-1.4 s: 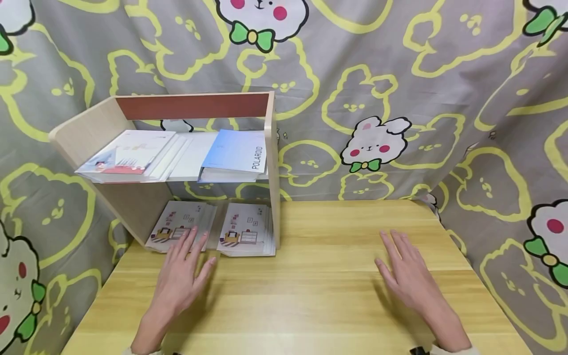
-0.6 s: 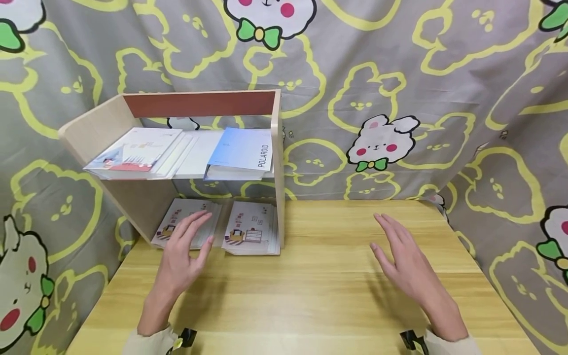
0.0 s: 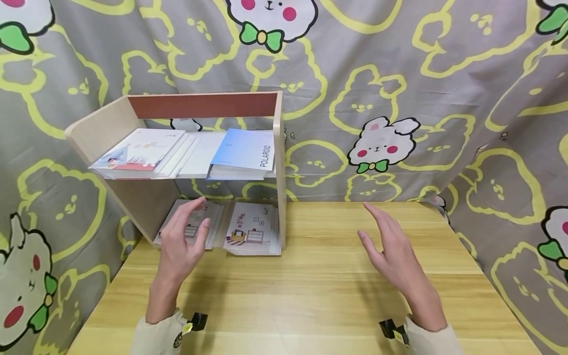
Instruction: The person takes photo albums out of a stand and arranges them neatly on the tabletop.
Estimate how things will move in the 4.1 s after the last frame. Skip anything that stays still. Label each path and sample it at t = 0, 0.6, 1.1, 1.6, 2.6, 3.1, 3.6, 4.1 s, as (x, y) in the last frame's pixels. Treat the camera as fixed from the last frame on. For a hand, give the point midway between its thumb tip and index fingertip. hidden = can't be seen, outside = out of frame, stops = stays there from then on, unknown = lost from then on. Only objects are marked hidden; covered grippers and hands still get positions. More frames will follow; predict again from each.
left hand: (205, 211) (201, 202) (195, 196) (192, 189) (201, 177) (203, 171) (208, 167) (215, 162)
right hand: (364, 220) (349, 212) (332, 209) (314, 201) (285, 185) (270, 178) (265, 173) (267, 171)

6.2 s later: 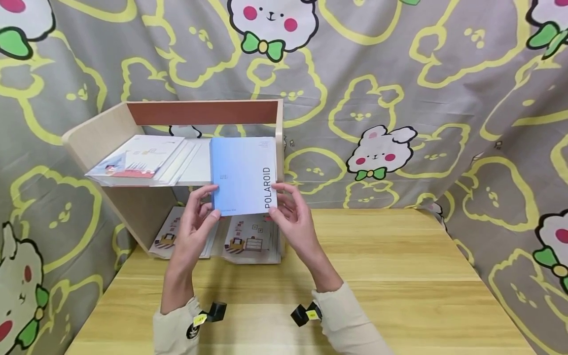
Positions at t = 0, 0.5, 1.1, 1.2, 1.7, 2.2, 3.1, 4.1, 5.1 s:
blue Polaroid photo album: (244, 176) (242, 182) (244, 184) (247, 185) (252, 186) (270, 189) (302, 187) (325, 187) (341, 187)
left hand: (215, 199) (215, 205) (217, 214) (220, 214) (224, 217) (242, 220) (273, 215) (297, 214) (314, 214)
right hand: (271, 198) (271, 200) (277, 204) (280, 205) (287, 207) (304, 211) (335, 211) (359, 210) (377, 210)

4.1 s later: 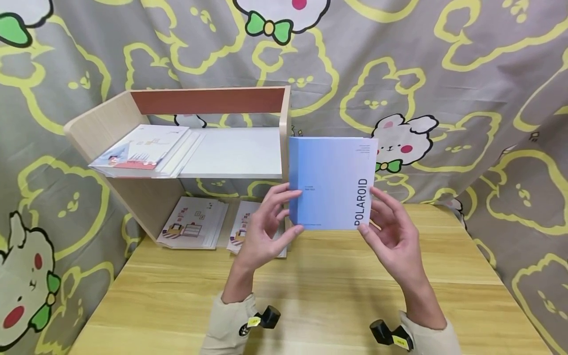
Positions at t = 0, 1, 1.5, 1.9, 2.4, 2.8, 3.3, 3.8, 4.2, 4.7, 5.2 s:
blue Polaroid photo album: (332, 183) (349, 184) (359, 184) (360, 185) (365, 187) (371, 188) (373, 189) (378, 190) (388, 189) (398, 191) (403, 194)
left hand: (301, 212) (319, 212) (330, 212) (332, 212) (341, 213) (348, 212) (352, 213) (358, 212) (369, 211) (379, 209) (387, 211)
right hand: (369, 210) (388, 210) (398, 210) (398, 212) (404, 211) (409, 211) (411, 211) (414, 210) (425, 211) (432, 212) (437, 216)

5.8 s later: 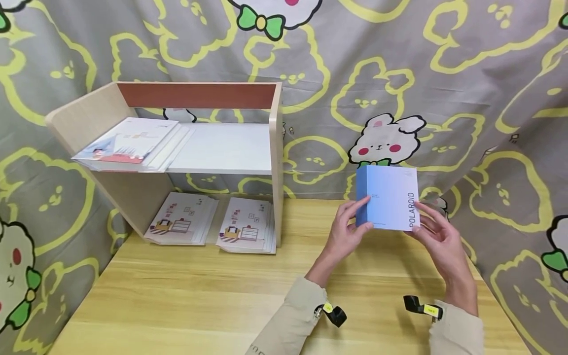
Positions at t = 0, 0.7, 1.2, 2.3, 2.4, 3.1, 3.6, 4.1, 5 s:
blue Polaroid photo album: (388, 197) (383, 203) (381, 209) (381, 218) (381, 219) (382, 223) (382, 225) stops
left hand: (374, 211) (370, 216) (368, 220) (370, 229) (370, 230) (371, 232) (371, 235) (372, 236) (374, 240)
right hand: (418, 217) (413, 220) (409, 224) (409, 231) (409, 232) (409, 236) (410, 237) (408, 240) (407, 242)

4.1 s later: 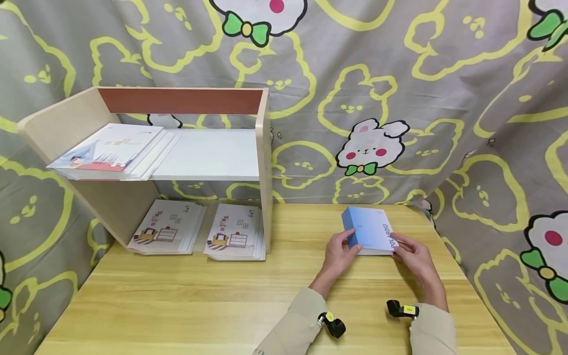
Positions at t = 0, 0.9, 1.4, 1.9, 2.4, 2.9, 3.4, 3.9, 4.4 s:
blue Polaroid photo album: (369, 230) (369, 232) (368, 233) (371, 236) (375, 240) stops
left hand: (360, 239) (362, 243) (361, 245) (361, 247) (354, 244) (348, 236) (335, 225) (324, 217) (318, 213)
right hand: (395, 242) (394, 244) (396, 240) (397, 238) (399, 234) (399, 228) (396, 222) (394, 217) (388, 215)

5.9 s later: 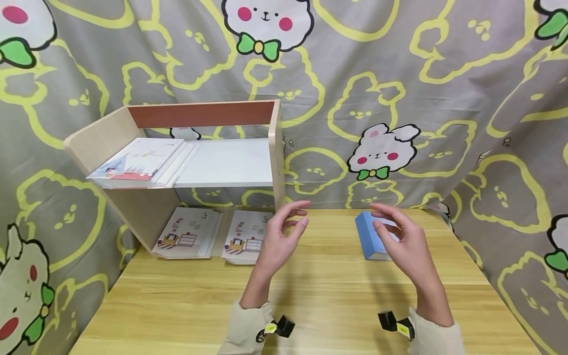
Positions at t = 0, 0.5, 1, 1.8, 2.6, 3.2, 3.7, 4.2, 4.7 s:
left hand: (310, 212) (295, 214) (287, 212) (266, 221) (225, 217) (193, 217) (161, 214) (140, 205) (125, 202)
right hand: (375, 216) (362, 217) (351, 218) (322, 217) (288, 220) (261, 219) (237, 218) (219, 212) (205, 209)

